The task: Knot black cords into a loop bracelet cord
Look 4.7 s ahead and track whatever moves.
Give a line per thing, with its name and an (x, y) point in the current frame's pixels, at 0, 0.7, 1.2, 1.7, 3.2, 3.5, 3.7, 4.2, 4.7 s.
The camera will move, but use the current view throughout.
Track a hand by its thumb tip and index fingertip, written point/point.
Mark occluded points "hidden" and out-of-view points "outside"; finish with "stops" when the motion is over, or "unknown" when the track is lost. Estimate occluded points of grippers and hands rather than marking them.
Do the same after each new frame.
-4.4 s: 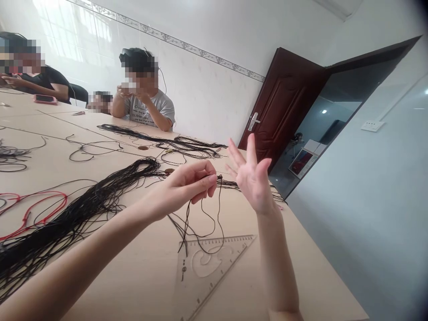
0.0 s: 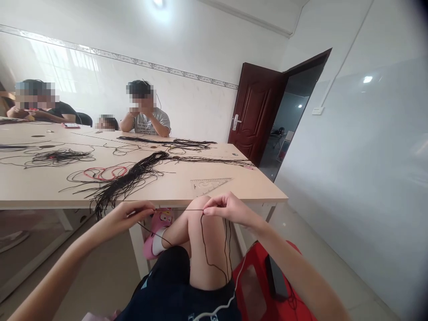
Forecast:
black knotted cord: (203, 212) (166, 211) (181, 215) (192, 218) (230, 221) (231, 217) (233, 218) (229, 230) (230, 236)
left hand: (154, 214)/(154, 216) (140, 200)/(144, 190) (178, 219)/(179, 216) (182, 203)/(181, 196) (207, 204)/(202, 188) (207, 203)/(202, 187) (208, 205)/(205, 188) (217, 240)/(211, 220) (218, 266)/(216, 244)
right hand: (203, 214)/(201, 215) (162, 211)/(163, 213) (180, 216)/(183, 216) (187, 213)/(190, 214) (234, 221)/(235, 227) (236, 217)/(239, 223) (236, 218)/(238, 224) (236, 226)/(239, 232) (237, 232)/(240, 236)

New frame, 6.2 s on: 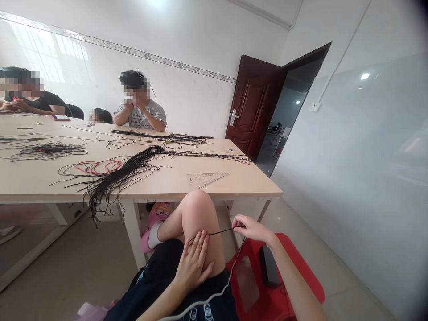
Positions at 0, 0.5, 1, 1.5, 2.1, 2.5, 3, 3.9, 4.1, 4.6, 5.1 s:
left hand: (214, 261)/(209, 236) (213, 261)/(209, 236) (214, 261)/(209, 237) (214, 261)/(209, 237) (214, 261)/(209, 237) (214, 262)/(210, 238) (214, 262)/(209, 237) (216, 260)/(215, 240) (217, 260)/(216, 238) (217, 258)/(216, 236) (218, 238)/(216, 235)

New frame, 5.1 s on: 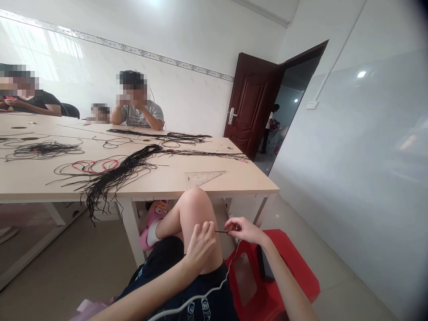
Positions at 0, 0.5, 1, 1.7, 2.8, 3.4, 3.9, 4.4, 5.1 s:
black knotted cord: (222, 232) (224, 231) (224, 229) (190, 166) (187, 170) (186, 170) (186, 170) (192, 162) (207, 172)
left hand: (215, 234)/(213, 231) (212, 230)/(211, 227) (210, 230)/(213, 234) (186, 164)/(186, 163) unknown
right hand: (228, 234)/(225, 232) (231, 235)/(227, 233) (232, 230)/(229, 228) (193, 162)/(193, 160) (190, 172)/(190, 169) (188, 174)/(187, 171) (188, 174)/(186, 171) (203, 165)/(196, 163) (209, 169)/(202, 171)

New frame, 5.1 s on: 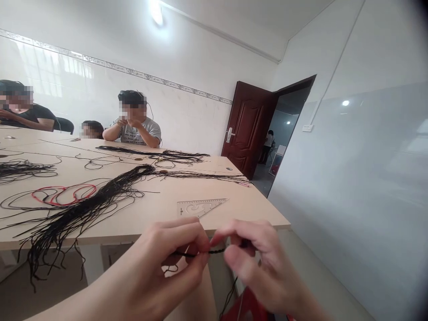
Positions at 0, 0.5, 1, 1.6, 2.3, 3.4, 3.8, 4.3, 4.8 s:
black knotted cord: (215, 251) (213, 257) (203, 230) (197, 247) outside hidden hidden (209, 305) hidden
left hand: (203, 251)/(195, 273) (202, 254)/(202, 273) (198, 228)/(194, 243) (188, 243)/(191, 241) (181, 310)/outside outside unknown
right hand: (221, 250)/(207, 253) (217, 260)/(213, 270) (206, 232)/(202, 239) (204, 249)/(203, 257) outside unknown

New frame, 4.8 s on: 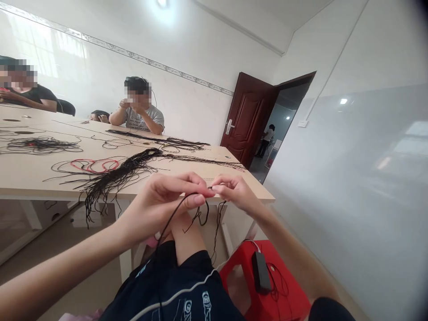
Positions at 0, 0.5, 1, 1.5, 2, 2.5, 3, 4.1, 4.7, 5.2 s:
black knotted cord: (203, 201) (196, 222) (193, 226) (194, 225) (195, 227) (203, 227) (213, 222) stops
left hand: (211, 199)/(219, 198) (201, 212)/(201, 194) (194, 218)/(198, 207) (196, 217)/(195, 215) (199, 217)/(197, 218) (184, 196)/(181, 196) (163, 217)/(161, 219) (193, 245)/(197, 245) (196, 246)/(199, 242) (193, 255)/(200, 255)
right hand: (212, 188)/(211, 193) (205, 219)/(197, 224) (199, 224)/(196, 231) (198, 224)/(192, 232) (202, 227)/(196, 232) (215, 226)/(208, 235) (224, 216)/(220, 223) (215, 214)/(212, 220) (218, 214)/(213, 222) (221, 213)/(217, 222)

